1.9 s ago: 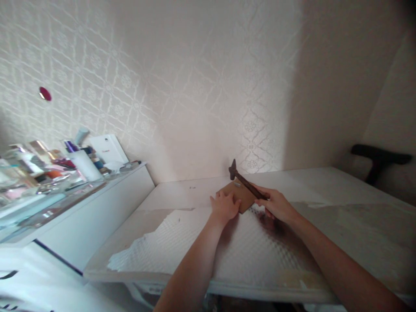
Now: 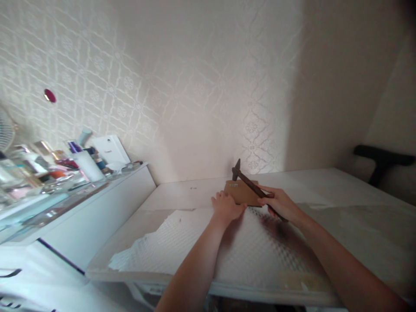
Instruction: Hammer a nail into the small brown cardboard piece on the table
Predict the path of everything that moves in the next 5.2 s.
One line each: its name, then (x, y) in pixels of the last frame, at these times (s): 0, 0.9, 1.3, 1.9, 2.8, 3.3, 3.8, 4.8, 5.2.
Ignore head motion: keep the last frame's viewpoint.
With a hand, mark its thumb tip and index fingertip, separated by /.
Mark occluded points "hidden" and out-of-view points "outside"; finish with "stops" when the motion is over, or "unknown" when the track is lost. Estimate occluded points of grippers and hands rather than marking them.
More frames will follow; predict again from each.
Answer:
right hand: (260, 201)/(255, 186) (253, 203)/(248, 188) stops

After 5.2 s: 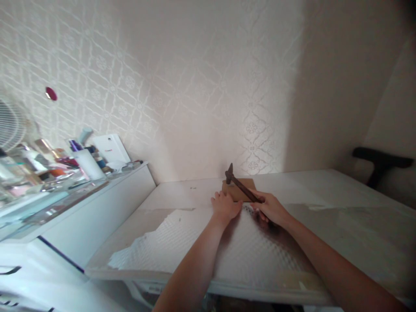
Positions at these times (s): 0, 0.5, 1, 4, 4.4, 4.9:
hammer with dark wooden handle: (247, 191) (246, 189) (247, 190) (269, 199) stops
left hand: (242, 200)/(229, 197) (242, 200)/(229, 196) (242, 200)/(229, 197) (228, 195)/(223, 194) (215, 193)/(214, 189) (204, 191)/(207, 189)
right hand: (252, 205)/(246, 188) (252, 204)/(246, 187) (252, 205)/(246, 189) (237, 184)/(235, 174) (234, 199)/(233, 190) (233, 200)/(233, 192)

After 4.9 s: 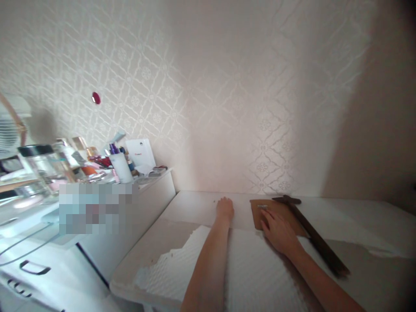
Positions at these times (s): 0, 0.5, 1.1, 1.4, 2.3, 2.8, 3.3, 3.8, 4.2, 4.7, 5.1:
small brown cardboard piece: (276, 216) (276, 216) (276, 216) (276, 216) (276, 216) (276, 216) (273, 216) (272, 222) (268, 225) stops
small metal nail: hidden hidden (250, 199) (255, 202) (274, 213) (272, 210) (259, 205) (261, 208) (258, 212) stops
right hand: (264, 222)/(261, 211) (263, 221)/(261, 213) (263, 220)/(261, 213) (264, 218)/(261, 211) (276, 212)/(272, 211) (276, 212)/(273, 207) (277, 220)/(281, 209) (272, 228)/(275, 224) (270, 232)/(272, 227) stops

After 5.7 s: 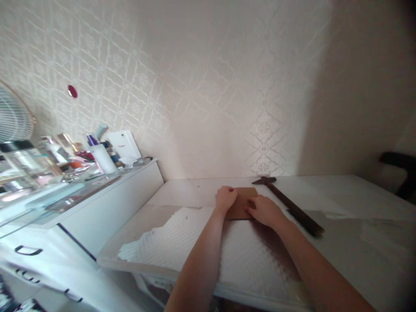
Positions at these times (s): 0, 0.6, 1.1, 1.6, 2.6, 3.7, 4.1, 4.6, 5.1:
hammer with dark wooden handle: (287, 203) (281, 196) (273, 187) (260, 183) (260, 184) (261, 183) (260, 185) (259, 185) (263, 185)
small brown cardboard piece: (242, 203) (243, 203) (241, 195) (239, 190) stops
left hand: (236, 190)/(235, 193) (266, 221)/(255, 209) (260, 210)/(250, 198) (251, 202)/(246, 192) stops
right hand: (246, 208)/(248, 204) (283, 201)/(284, 195) (275, 191)/(277, 183) (258, 190)/(256, 181) (260, 193)/(256, 181) stops

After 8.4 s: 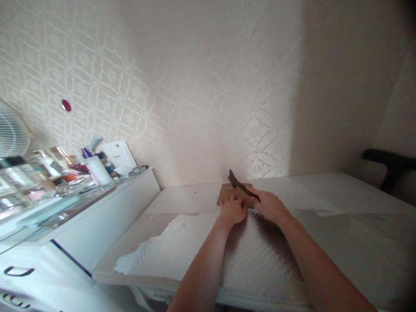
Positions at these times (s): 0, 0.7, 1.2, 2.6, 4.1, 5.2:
left hand: (247, 207)/(244, 197) (247, 207)/(244, 197) (247, 207)/(244, 197) (248, 206)/(237, 204) stops

